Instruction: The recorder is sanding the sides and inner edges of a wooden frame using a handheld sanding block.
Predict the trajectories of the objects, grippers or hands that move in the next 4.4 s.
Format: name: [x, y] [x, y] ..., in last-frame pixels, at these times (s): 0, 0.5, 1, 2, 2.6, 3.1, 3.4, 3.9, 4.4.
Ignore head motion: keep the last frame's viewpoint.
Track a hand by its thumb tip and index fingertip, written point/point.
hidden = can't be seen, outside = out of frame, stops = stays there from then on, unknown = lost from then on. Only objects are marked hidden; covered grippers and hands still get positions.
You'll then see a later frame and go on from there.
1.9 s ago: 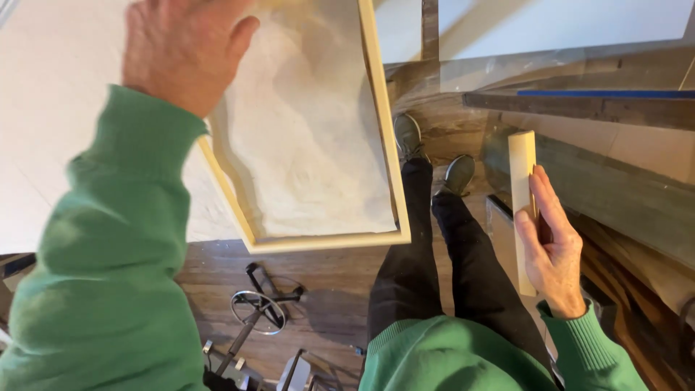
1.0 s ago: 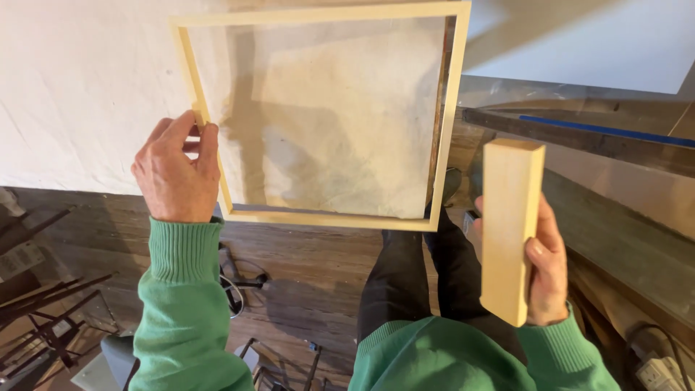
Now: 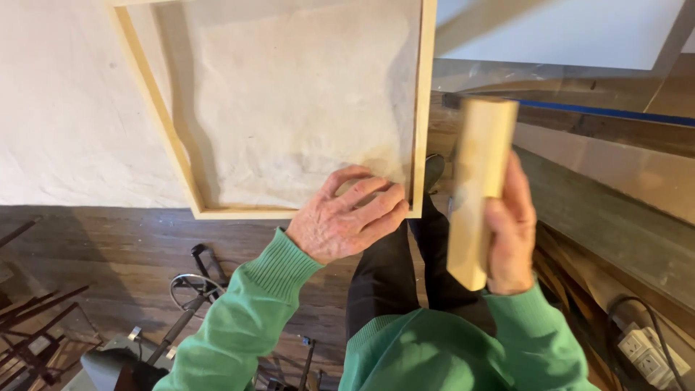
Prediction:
light wooden rectangular frame: [291, 109] [297, 106] [301, 109] [300, 110] [304, 111] [301, 107] [307, 101] [303, 98] [306, 104]
long wooden sanding block: [480, 191] [442, 183] [435, 197] [447, 50] [462, 106] outside [474, 132] [469, 59] outside
left hand: [396, 205]/[406, 199] [399, 215]/[419, 148] [401, 238]/[421, 153] [408, 227]/[419, 151] [403, 223]/[430, 146] [413, 213]/[425, 151] [415, 212]/[427, 148] [414, 210]/[421, 150] [419, 205]/[430, 142]
right hand: [486, 208]/[502, 152] [438, 205]/[461, 158] [433, 201]/[455, 153] [457, 55]/outside [452, 114]/[483, 48] [460, 20]/outside [459, 155]/[481, 88] [455, 101]/[480, 18] outside

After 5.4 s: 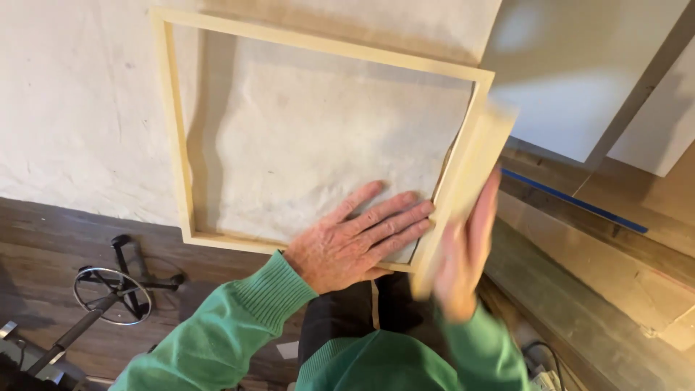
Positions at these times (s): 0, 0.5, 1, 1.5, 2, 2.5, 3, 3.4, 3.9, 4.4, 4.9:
light wooden rectangular frame: [317, 150] [315, 150] [305, 152] [314, 169] [313, 147] [312, 159] [307, 165] [307, 163] [305, 167] [308, 155] [303, 166]
long wooden sanding block: [463, 198] [428, 256] [449, 197] [477, 144] [489, 128] [457, 221] [436, 267] [444, 240] [437, 262] [436, 251] [434, 248]
left hand: [387, 268]/[430, 216] [388, 249]/[425, 218] [396, 275]/[422, 219] [401, 289]/[423, 226] [397, 292]/[428, 227] [386, 294]/[430, 229] [383, 289]/[425, 223] [387, 288]/[426, 226] [388, 288]/[423, 226] [382, 294]/[425, 227] [385, 285]/[420, 230]
right hand: [454, 215]/[489, 170] [428, 260]/[458, 217] [440, 220]/[473, 180] [464, 176]/[508, 132] [462, 195]/[504, 146] [445, 242]/[480, 198] [431, 274]/[462, 232] [425, 253]/[460, 214] [439, 258]/[467, 212] [424, 267]/[457, 227] [424, 255]/[453, 224]

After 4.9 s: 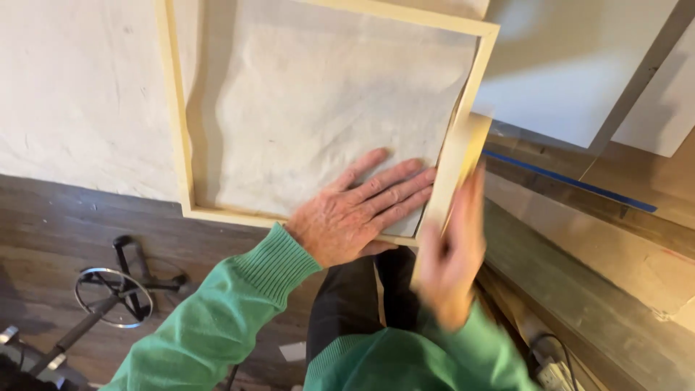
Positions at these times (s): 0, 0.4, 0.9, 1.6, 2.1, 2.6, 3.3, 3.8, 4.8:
light wooden rectangular frame: [317, 119] [330, 111] [327, 109] [327, 109] [327, 109] [366, 171] [422, 259] [340, 139] [329, 81]
long wooden sanding block: [448, 201] [421, 279] [497, 289] [508, 281] [509, 278] [507, 282] [487, 282] [496, 270] [458, 257]
left hand: [399, 246]/[434, 185] [395, 246]/[435, 179] [427, 197]/[415, 191] [428, 226]/[417, 167] [421, 238]/[415, 183] unknown
right hand: [438, 212]/[468, 172] [410, 300]/[428, 276] [482, 301]/[509, 272] [494, 294]/[521, 262] [497, 293]/[523, 261] [498, 295]/[522, 264] [482, 290]/[497, 264] [492, 280]/[518, 246] [476, 277]/[468, 219]

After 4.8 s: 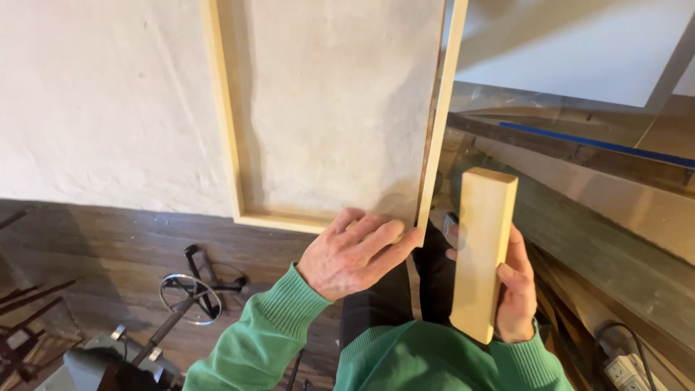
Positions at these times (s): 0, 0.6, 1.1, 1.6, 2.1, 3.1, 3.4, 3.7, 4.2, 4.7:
long wooden sanding block: [482, 254] [488, 246] [455, 170] [453, 126] [443, 197] [448, 131] [438, 181] [433, 173] [448, 146] [485, 11]
left hand: [399, 238]/[415, 227] [393, 230]/[412, 221] [399, 241]/[421, 162] [401, 240]/[428, 166] [403, 248]/[425, 165] [401, 239]/[425, 160] [400, 241]/[424, 158] [401, 246]/[421, 160] [403, 237]/[426, 158] [404, 232]/[436, 163]
right hand: [501, 275]/[491, 215] [500, 267]/[503, 207] [447, 199]/[475, 151] [444, 158]/[473, 110] [434, 206]/[462, 164] [442, 161]/[470, 118] [425, 198]/[458, 153] [424, 178]/[460, 126] [439, 153]/[470, 100] [473, 44]/outside

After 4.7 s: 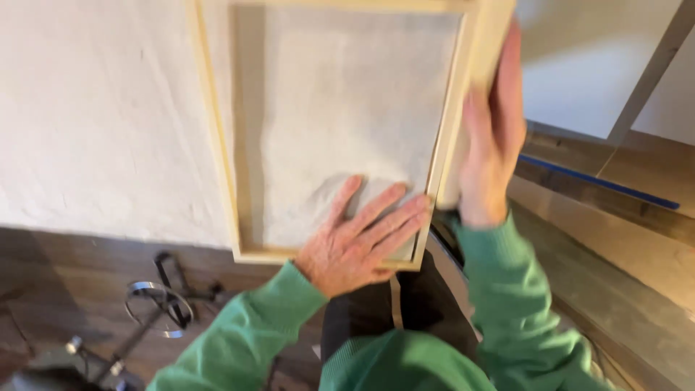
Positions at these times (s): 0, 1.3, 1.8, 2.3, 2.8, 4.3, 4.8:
light wooden rectangular frame: [337, 139] [325, 164] [343, 140] [343, 147] [343, 145] [336, 147] [323, 153]
long wooden sanding block: [478, 81] [490, 35] [483, 80] [448, 206] [455, 191] [445, 146] [437, 166]
left hand: [394, 268]/[427, 208] [399, 284]/[426, 217] [399, 254]/[429, 215] [407, 289]/[428, 216] [405, 284]/[429, 214] [402, 269]/[422, 203] [405, 271]/[420, 199]
right hand: [466, 108]/[507, 51] [484, 50]/outside [477, 108]/[511, 50] [442, 217]/[475, 166] [452, 198]/[480, 148] [446, 165]/[476, 123] [440, 192]/[469, 158]

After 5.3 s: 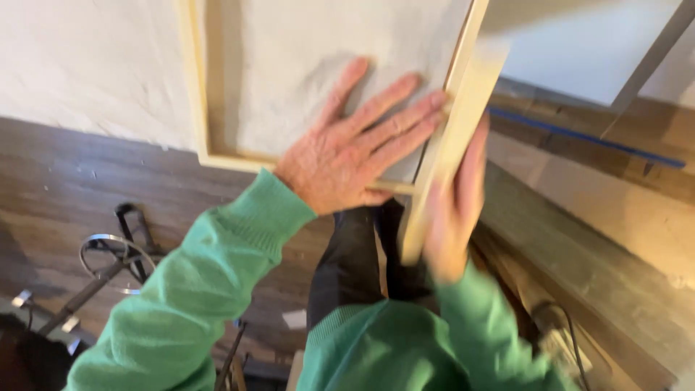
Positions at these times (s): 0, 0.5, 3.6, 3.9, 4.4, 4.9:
light wooden rectangular frame: [331, 49] [337, 11] outside stops
long wooden sanding block: [453, 150] [426, 206] [524, 213] [527, 204] [515, 193] [506, 196]
right hand: [438, 164]/[478, 120] [426, 208]/[453, 160] [520, 216]/[542, 188] [523, 210]/[545, 181] [511, 201]/[533, 169] [502, 204]/[526, 171]

